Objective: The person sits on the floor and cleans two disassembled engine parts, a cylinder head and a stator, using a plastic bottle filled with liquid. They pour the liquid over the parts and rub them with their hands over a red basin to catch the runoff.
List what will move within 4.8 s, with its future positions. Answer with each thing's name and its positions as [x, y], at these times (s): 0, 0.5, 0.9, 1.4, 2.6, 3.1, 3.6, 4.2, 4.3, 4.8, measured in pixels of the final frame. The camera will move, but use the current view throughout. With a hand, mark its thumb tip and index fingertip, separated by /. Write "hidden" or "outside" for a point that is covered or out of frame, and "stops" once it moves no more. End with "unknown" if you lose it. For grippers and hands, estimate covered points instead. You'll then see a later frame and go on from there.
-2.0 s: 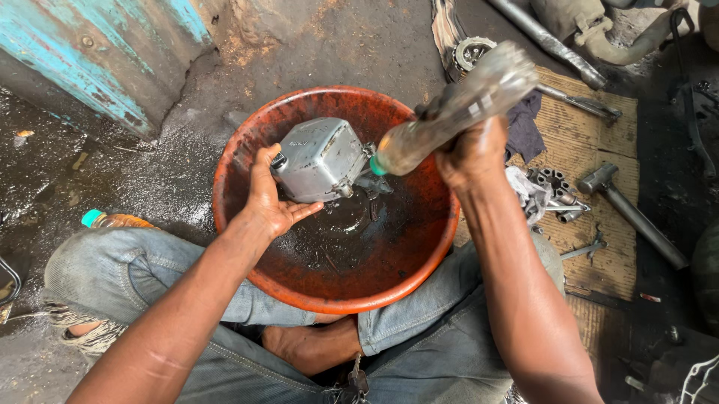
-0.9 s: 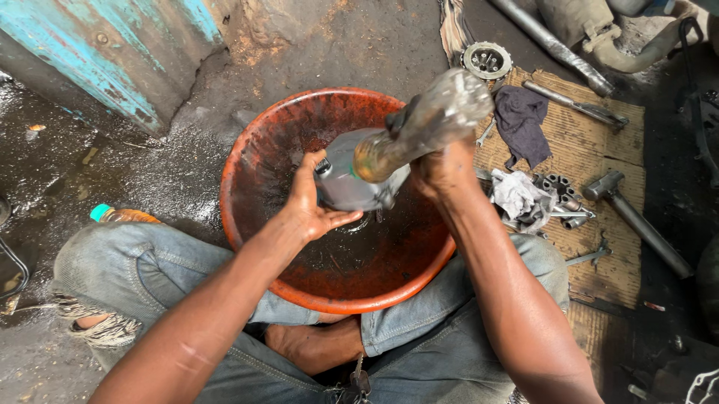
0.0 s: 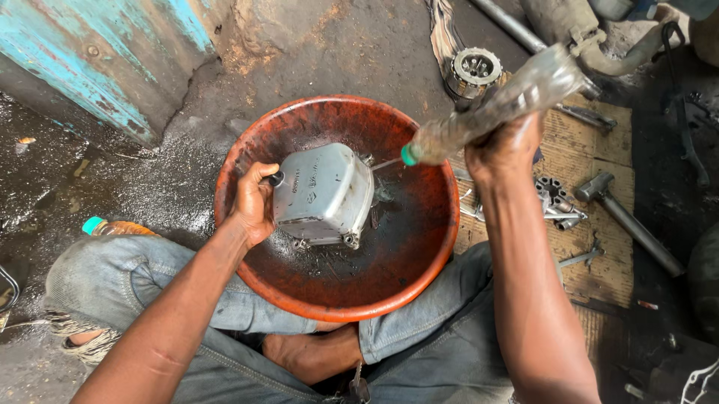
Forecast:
grey metal cylinder head cover: [324, 195] [321, 199] [304, 184] [351, 183] [352, 195] [364, 200] [373, 202] [336, 186] [350, 191] [345, 198]
clear plastic squirt bottle with green cap: [492, 108] [483, 105] [461, 116] [400, 133] [440, 120] [445, 117] [462, 110] [460, 112] [441, 118] [410, 136]
left hand: [271, 163]/[302, 177] [269, 166]/[292, 176] [278, 167]/[323, 173] [302, 142]/[353, 158] [314, 159]/[350, 172] [324, 161]/[348, 175] [329, 180]/[354, 182] [300, 154]/[323, 165] [304, 151]/[328, 169] [304, 147]/[330, 151]
right hand: [517, 81]/[501, 96] [483, 87]/[485, 90] [474, 94]/[477, 103] [401, 135]/[410, 135] [481, 73]/[453, 82] [485, 82]/[462, 91] [470, 80]/[464, 93] [471, 82]/[466, 92] [456, 87]/[459, 90] [420, 97]/[417, 122]

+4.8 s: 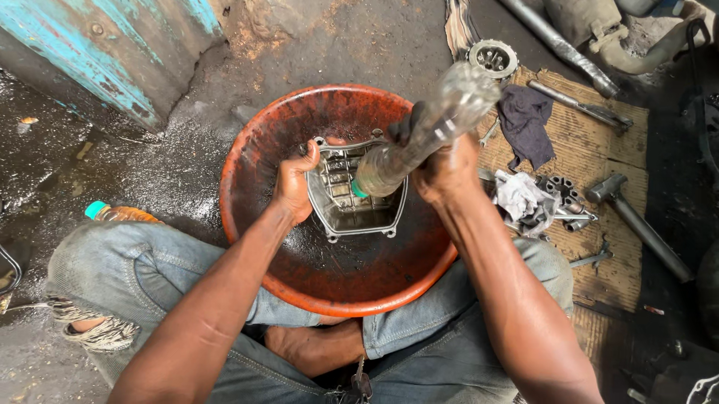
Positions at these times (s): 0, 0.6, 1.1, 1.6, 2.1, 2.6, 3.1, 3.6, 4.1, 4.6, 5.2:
grey metal cylinder head cover: [354, 191] [350, 179] [343, 173] [341, 181] [341, 192] [308, 178] [298, 160] [319, 158] [320, 153] [319, 153] [321, 169]
clear plastic squirt bottle with green cap: [427, 130] [408, 139] [393, 152] [417, 141] [439, 118] [398, 141] [302, 250] stops
left hand: [313, 137]/[340, 143] [334, 139]/[344, 138] [326, 130]/[336, 132] [318, 128]/[322, 153] [334, 134]/[326, 157] [274, 120]/[279, 155] [280, 93]/[269, 129] [323, 104]/[311, 94] [316, 104]/[308, 96] [313, 110]/[301, 101] [325, 111]/[301, 113]
right hand: [439, 90]/[434, 115] [420, 116]/[410, 122] [417, 120]/[409, 124] [428, 107]/[420, 112] [436, 105]/[421, 108] [423, 129]/[405, 127] [368, 215]/[359, 182] [371, 200]/[361, 178] [341, 244]/[328, 200] [352, 238]/[355, 211] [377, 179]/[371, 170]

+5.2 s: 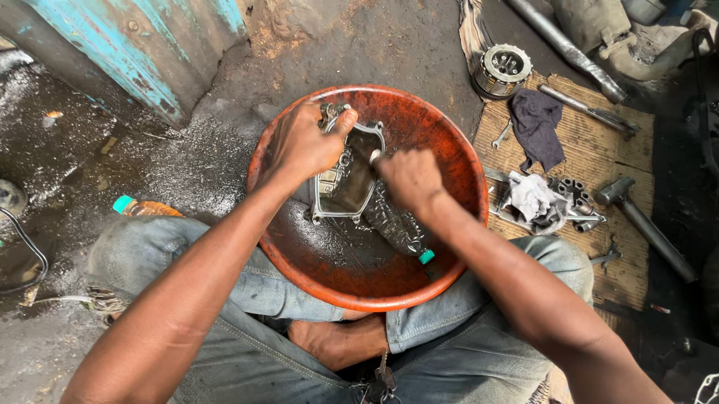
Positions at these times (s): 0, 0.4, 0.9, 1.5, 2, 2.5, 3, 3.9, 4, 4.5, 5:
grey metal cylinder head cover: [347, 168] [333, 188] [328, 199] [326, 201] [325, 197] [320, 196] [333, 193] [345, 164] [349, 159] [338, 173] [350, 184]
left hand: [355, 113]/[328, 114] [350, 128]/[316, 136] [369, 145]/[338, 140] [365, 131]/[320, 135] [373, 126]/[324, 132] [364, 133]/[313, 151] [364, 120]/[318, 147] [325, 104]/[321, 115] [314, 104]/[322, 118] [292, 124]/[294, 130] [312, 133]/[323, 156]
right hand: [395, 179]/[389, 170] [399, 186]/[384, 175] [385, 168]/[369, 163] [382, 192]/[381, 195] [396, 195]/[392, 198] [386, 193]/[372, 188] [384, 191]/[387, 195] [342, 243]/[342, 240] [342, 242]/[333, 225] [382, 209]/[380, 205] [366, 211]/[368, 203]

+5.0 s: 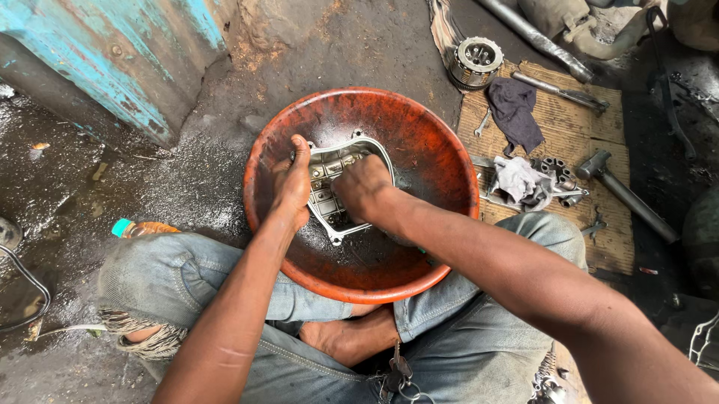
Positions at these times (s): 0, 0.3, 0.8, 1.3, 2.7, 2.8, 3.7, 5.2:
grey metal cylinder head cover: [340, 185] [339, 186] [353, 173] [341, 178] [399, 80] [396, 79] [380, 94] [361, 197]
clear plastic squirt bottle with green cap: [404, 222] [404, 222] [404, 222] [404, 222] [404, 222] [404, 222] [404, 222] [425, 126]
left hand: [299, 139]/[312, 161] [298, 140]/[312, 166] [312, 136]/[304, 140] [312, 127]/[316, 137] [434, 116]/[419, 87] [431, 116]/[416, 87] [402, 132]/[391, 103] [315, 146]/[326, 170]
right hand: [359, 210]/[360, 202] [354, 204]/[356, 201] [421, 180]/[425, 165] [413, 177]/[415, 172] [338, 152]/[335, 152] [344, 159]/[341, 156] [375, 145]/[373, 133] [416, 107]/[408, 111]

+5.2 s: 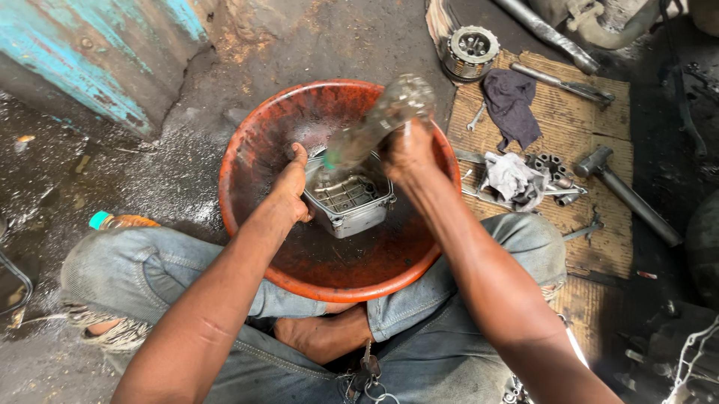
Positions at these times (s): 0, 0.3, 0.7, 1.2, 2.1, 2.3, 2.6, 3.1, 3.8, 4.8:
grey metal cylinder head cover: [347, 193] [347, 194] [347, 198] [341, 192] [347, 194] [350, 189] [344, 191] [340, 190] [325, 173] [318, 175]
clear plastic squirt bottle with green cap: [380, 122] [393, 117] [374, 126] [392, 124] [380, 139] [395, 123] [382, 131] [389, 115] [386, 130] [393, 137]
left hand: [298, 141]/[313, 165] [298, 140]/[302, 170] [318, 139]/[301, 160] [316, 144]/[299, 160] [325, 134]/[312, 167] [322, 133]/[320, 163] [301, 132]/[324, 150] [328, 141]/[327, 154] [333, 147]/[313, 139] [322, 126]/[299, 146]
right hand: [398, 100]/[390, 104] [408, 95]/[395, 98] [396, 99]/[380, 107] [415, 102]/[400, 107] [423, 92]/[399, 102] [433, 82]/[413, 96] [421, 87]/[403, 96] [412, 79]/[402, 89] [409, 102]/[397, 110] [417, 110]/[402, 111]

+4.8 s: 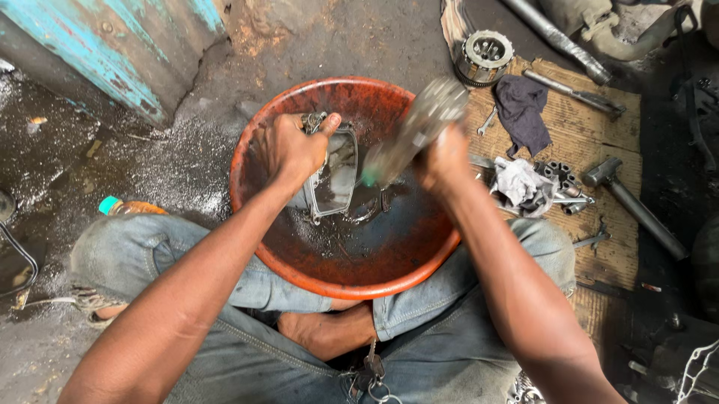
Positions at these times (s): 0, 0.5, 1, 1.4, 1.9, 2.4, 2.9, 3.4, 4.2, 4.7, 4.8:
grey metal cylinder head cover: [330, 168] [329, 175] [352, 189] [348, 174] [341, 172] [347, 176] [341, 175] [337, 173] [338, 154] [350, 164] [345, 144]
clear plastic squirt bottle with green cap: [416, 132] [444, 98] [440, 107] [432, 119] [431, 113] [415, 120] [440, 111] [442, 103] [433, 124] [453, 106] [466, 101]
left hand: [338, 119]/[312, 137] [330, 118]/[306, 146] [335, 127]/[317, 146] [344, 120]/[331, 141] [343, 125]/[325, 139] [338, 121]/[331, 145] [346, 126]/[328, 145] [347, 124]/[318, 148] [333, 112]/[316, 113] [344, 116]/[320, 120] [306, 97]/[299, 124]
right hand: [435, 107]/[419, 107] [448, 93]/[436, 92] [452, 88]/[445, 91] [451, 92]/[445, 91] [456, 86]/[441, 92] [437, 92]/[422, 94] [438, 101]/[450, 89] [459, 93]/[445, 90] [450, 104]/[435, 109] [483, 101]/[467, 98] [483, 108]/[483, 97]

